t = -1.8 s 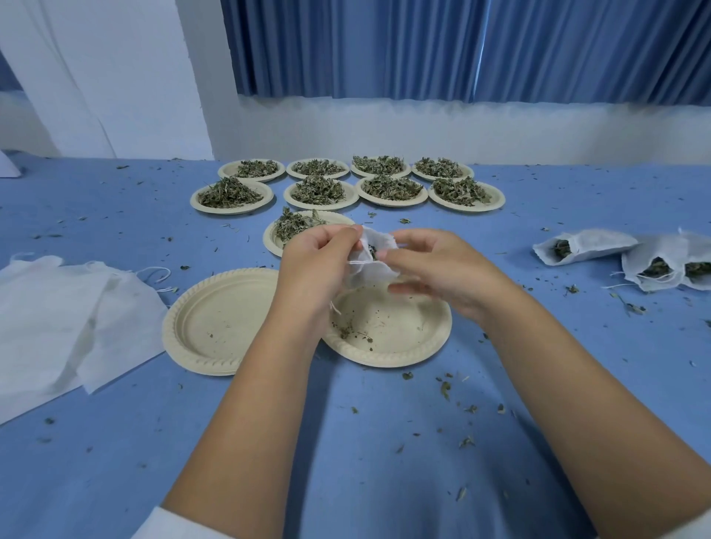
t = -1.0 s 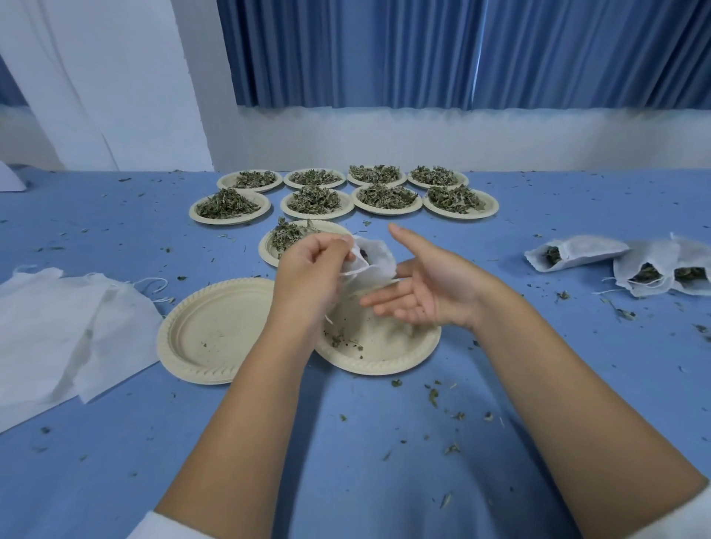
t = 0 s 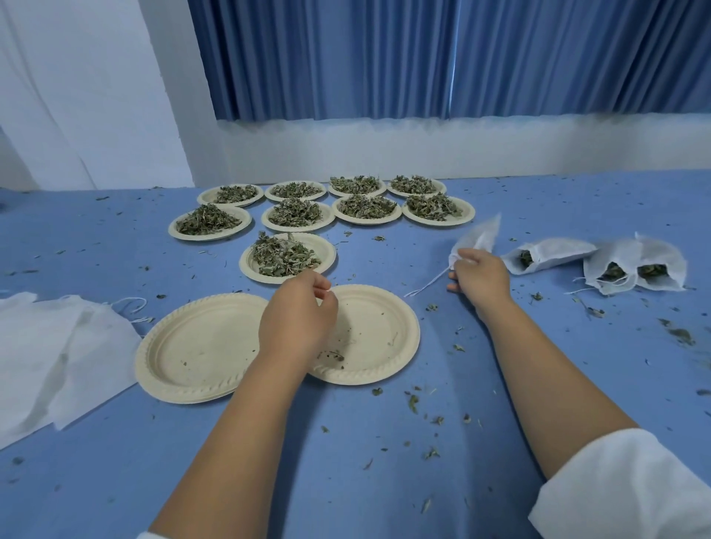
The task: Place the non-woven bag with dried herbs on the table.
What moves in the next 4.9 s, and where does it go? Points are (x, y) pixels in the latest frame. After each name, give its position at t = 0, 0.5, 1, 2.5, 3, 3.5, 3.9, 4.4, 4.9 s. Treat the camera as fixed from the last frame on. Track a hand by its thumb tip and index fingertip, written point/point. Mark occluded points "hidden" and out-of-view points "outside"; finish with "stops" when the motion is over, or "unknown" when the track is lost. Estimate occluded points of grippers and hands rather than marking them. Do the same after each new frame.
white non-woven drawstring bag: (475, 240) (492, 245) (484, 252) stops
beige paper plate: (358, 333) (357, 334) (360, 335) (206, 343) (207, 343) (209, 342) (198, 344) stops
white non-woven drawstring bag: (96, 363) (96, 363) (96, 363) (96, 363) (98, 367) (155, 254) (289, 288) (274, 290) (234, 284)
left hand: (326, 287)/(328, 282) (305, 301)/(299, 293) (297, 296)/(306, 279) (233, 297)/(219, 274) unknown
right hand: (461, 263)/(459, 249) (447, 255)/(458, 236) (386, 303)/(386, 308) (188, 273)/(193, 285) (116, 337)/(147, 325) (196, 234)/(192, 228) (302, 277)/(307, 269) (315, 263)/(301, 271) (321, 272)/(321, 275)

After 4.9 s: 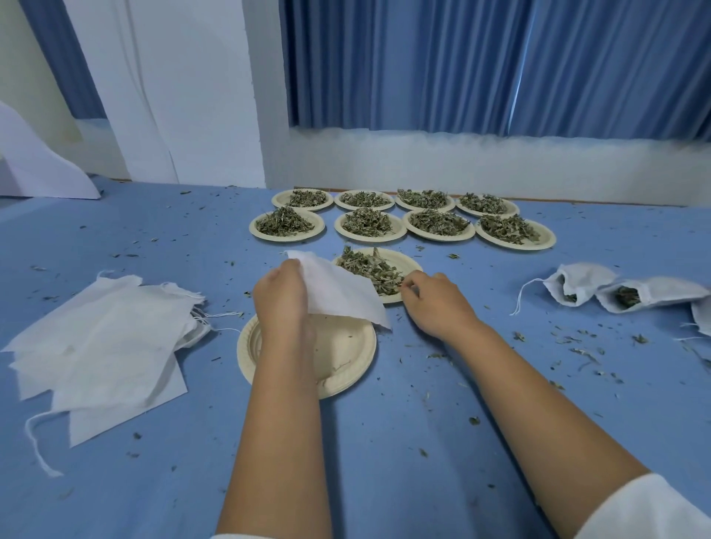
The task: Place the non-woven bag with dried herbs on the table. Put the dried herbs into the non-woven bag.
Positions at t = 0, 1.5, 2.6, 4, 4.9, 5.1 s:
white non-woven drawstring bag: (336, 291) (415, 278) (419, 260) (410, 295) stops
beige paper plate: (377, 275) (451, 379) stops
dried green herbs: (370, 270) (443, 378) (443, 378) (443, 372) (451, 314) (438, 293)
left hand: (295, 268)/(289, 277) (404, 272)/(400, 277) (439, 292)/(436, 289) (386, 289)/(392, 286) (386, 285)/(391, 286) (405, 292)/(399, 296)
right hand: (405, 285)/(402, 288) (421, 278)/(417, 299) (424, 268)/(433, 292) (430, 368)/(426, 346) (457, 306)/(458, 305) (444, 294)/(441, 289)

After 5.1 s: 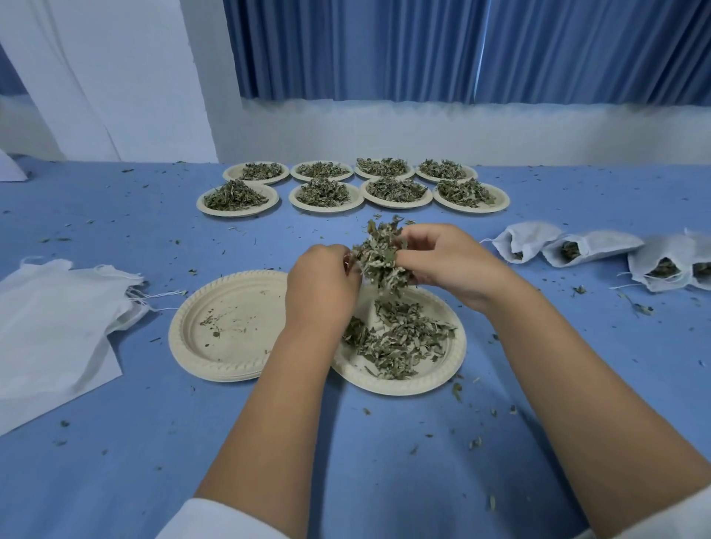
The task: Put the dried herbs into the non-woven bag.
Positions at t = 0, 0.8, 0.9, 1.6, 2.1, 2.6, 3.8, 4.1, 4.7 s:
white non-woven drawstring bag: (354, 263) (358, 260) (359, 260) (336, 250) (357, 267) (357, 273) (369, 270) (365, 270) (375, 282)
dried green herbs: (381, 256) (378, 291) (379, 294) (382, 294) (375, 286) (372, 284) (394, 337) stops
left hand: (350, 258)/(345, 263) (355, 264)/(361, 270) (358, 263)/(362, 269) (368, 270)/(374, 263) (362, 259)/(371, 262) (357, 256)/(364, 258) (361, 256)/(364, 254) (358, 252)/(365, 253) (371, 260)/(383, 261)
right hand: (387, 257)/(382, 252) (372, 282)/(380, 291) (366, 270)/(368, 278) (379, 273)/(374, 270) (367, 260)/(369, 265) (367, 259)/(369, 260) (372, 276)/(380, 263) (370, 267)/(376, 260) (364, 273)/(366, 274)

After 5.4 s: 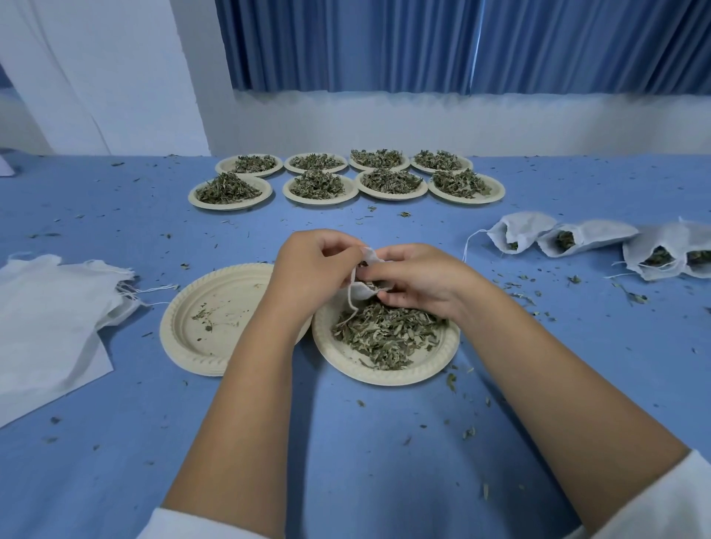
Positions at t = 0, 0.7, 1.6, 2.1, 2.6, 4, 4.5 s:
white non-woven drawstring bag: (366, 275) (376, 276) (349, 260) (336, 250) (351, 255) (367, 263) (361, 254)
dried green herbs: (388, 331) (388, 331) (382, 331) (374, 289) (377, 266) (369, 264) (388, 336)
left hand: (368, 249)/(374, 252) (368, 257)/(376, 259) (326, 238)/(341, 237) (306, 227)/(320, 232) (325, 232)/(338, 235) (354, 240)/(359, 245) (343, 230)/(353, 232)
right hand: (353, 277)/(356, 266) (357, 274)/(360, 257) (355, 326)/(354, 301) (372, 300)/(374, 284) (377, 283)/(378, 269) (371, 261)/(377, 251) (375, 241)/(371, 235)

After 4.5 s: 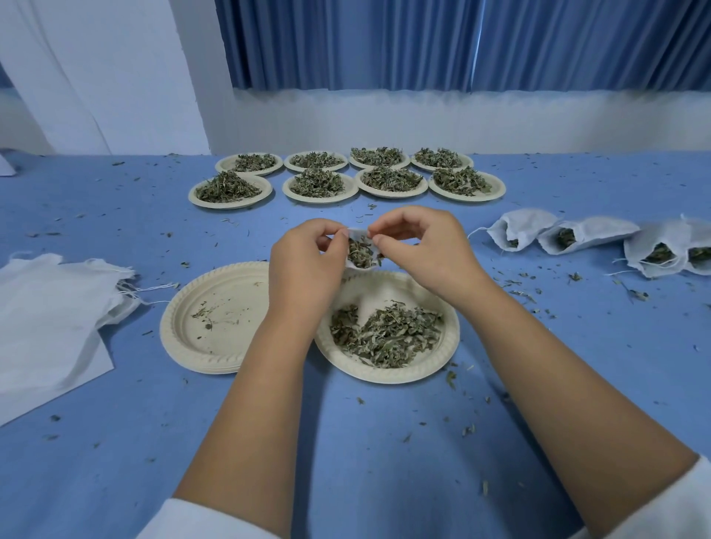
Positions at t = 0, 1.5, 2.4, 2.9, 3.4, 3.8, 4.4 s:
dried green herbs: (388, 332) (388, 332) (379, 324) (387, 275) (388, 267) (378, 273) (379, 283)
left hand: (342, 228)/(352, 230) (348, 229)/(354, 235) (343, 230)/(350, 233) (342, 229)/(350, 232) (360, 237)/(367, 244) (352, 236)/(362, 243) (361, 236)/(370, 244)
right hand: (374, 239)/(370, 232) (386, 231)/(380, 227) (360, 341)/(355, 312) (376, 277)/(373, 259) (381, 257)/(384, 244) (365, 240)/(359, 245) (364, 253)/(374, 240)

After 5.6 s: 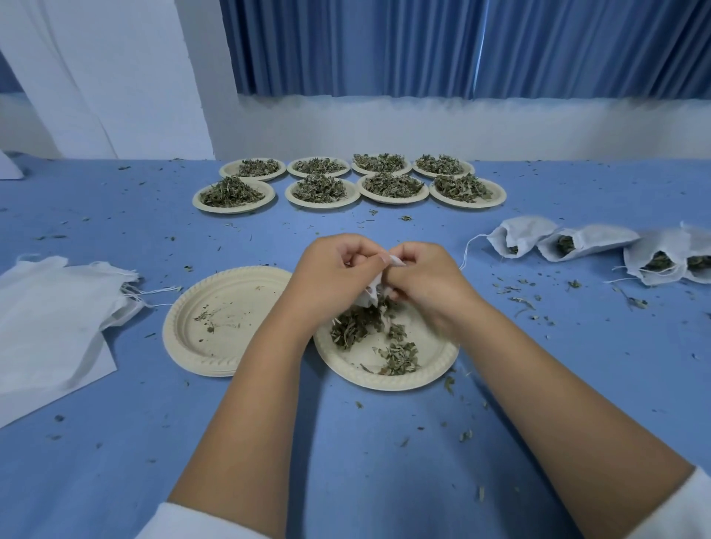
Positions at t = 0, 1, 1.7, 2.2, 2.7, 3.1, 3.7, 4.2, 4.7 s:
white non-woven drawstring bag: (375, 280) (363, 258) (350, 254) (353, 257) (351, 251) (355, 253) stops
dried green herbs: (375, 333) (375, 333) (375, 333) (375, 333) (375, 333) (375, 341) (368, 347) (358, 341) (360, 340)
left hand: (385, 254)/(394, 262) (351, 229)/(362, 233) (336, 223)/(346, 228) (348, 226)/(359, 232) (331, 222)/(340, 227) (334, 224)/(343, 229) stops
right hand: (379, 277)/(376, 270) (365, 248)/(370, 262) (352, 284)/(345, 257) (360, 272)/(346, 254) (380, 266)/(367, 273) (386, 304)/(352, 325) (396, 325)/(386, 343) (364, 369)/(332, 308) (355, 359)/(331, 348)

